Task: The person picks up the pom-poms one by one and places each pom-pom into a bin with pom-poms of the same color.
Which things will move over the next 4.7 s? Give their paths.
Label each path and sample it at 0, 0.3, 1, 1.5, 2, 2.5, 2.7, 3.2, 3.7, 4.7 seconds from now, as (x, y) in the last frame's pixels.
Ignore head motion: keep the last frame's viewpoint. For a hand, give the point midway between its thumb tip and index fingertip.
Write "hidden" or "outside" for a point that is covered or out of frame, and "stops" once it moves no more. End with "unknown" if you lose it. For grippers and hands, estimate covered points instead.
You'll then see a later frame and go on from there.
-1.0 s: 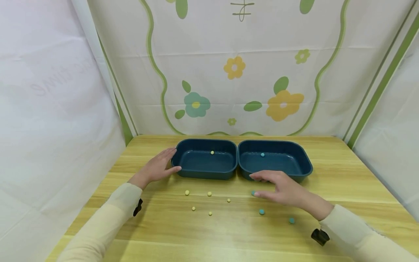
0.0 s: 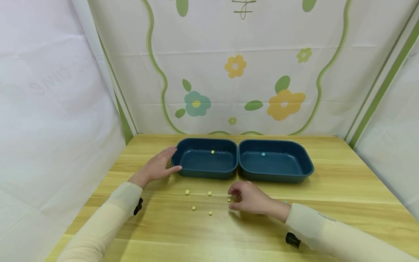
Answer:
small yellow pom-pom: (228, 199) (228, 199) (229, 199) (229, 198) (229, 199) (224, 191) (222, 186) (219, 167) (215, 153) hidden
right hand: (229, 203) (227, 205) (228, 203) (229, 203) (228, 204) (223, 196) (221, 190) (218, 169) (214, 155) (210, 153)

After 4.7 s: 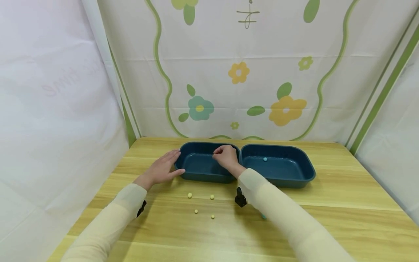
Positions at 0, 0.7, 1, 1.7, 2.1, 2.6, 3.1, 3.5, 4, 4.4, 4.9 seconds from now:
right hand: (213, 156) (212, 154) (211, 153) (215, 162) (213, 177) (213, 193) (212, 208) (211, 216) stops

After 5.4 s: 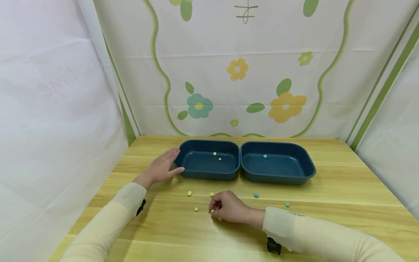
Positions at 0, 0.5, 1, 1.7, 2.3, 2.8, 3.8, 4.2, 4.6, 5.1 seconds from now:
small yellow pom-pom: (213, 211) (209, 197) (209, 180) (210, 156) (210, 151) (212, 156) (215, 167) stops
right hand: (211, 216) (208, 201) (207, 183) (208, 157) (209, 152) (209, 152) (210, 151) (207, 150) (207, 154) (207, 163)

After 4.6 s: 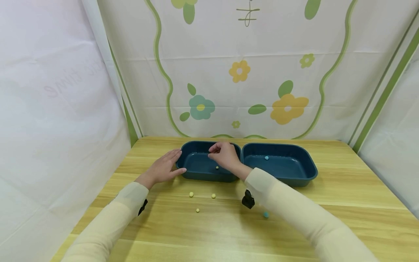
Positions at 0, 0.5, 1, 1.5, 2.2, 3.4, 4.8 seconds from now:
right hand: (208, 155) (209, 163) (210, 174) (210, 185) (210, 195) (210, 199) (209, 194)

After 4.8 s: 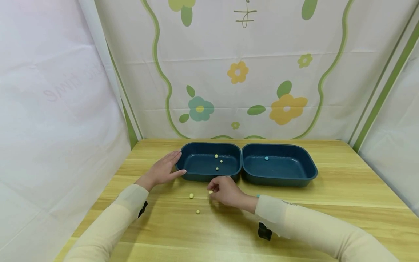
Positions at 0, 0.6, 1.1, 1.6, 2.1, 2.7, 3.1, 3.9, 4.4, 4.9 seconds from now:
yellow pom-pom: (211, 192) (210, 183) (210, 172) (210, 162) (211, 155) (211, 154) (212, 155) (203, 160) stops
right hand: (209, 195) (208, 187) (208, 175) (208, 165) (208, 157) (210, 155) (210, 156) (210, 155) (207, 156) (199, 169)

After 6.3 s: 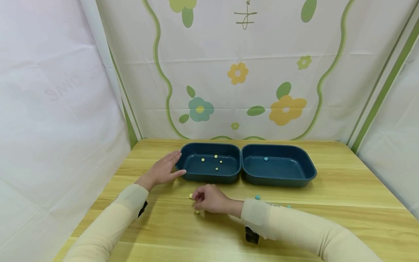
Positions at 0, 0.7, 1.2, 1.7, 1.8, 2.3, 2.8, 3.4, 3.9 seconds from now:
small yellow pom-pom: (198, 212) (197, 210) (196, 210) (196, 210) (196, 209) (195, 198) (199, 184) (202, 163) (206, 159)
right hand: (193, 207) (193, 214) (194, 215) (194, 213) (194, 212) (192, 201) (195, 186) (200, 165) (204, 159)

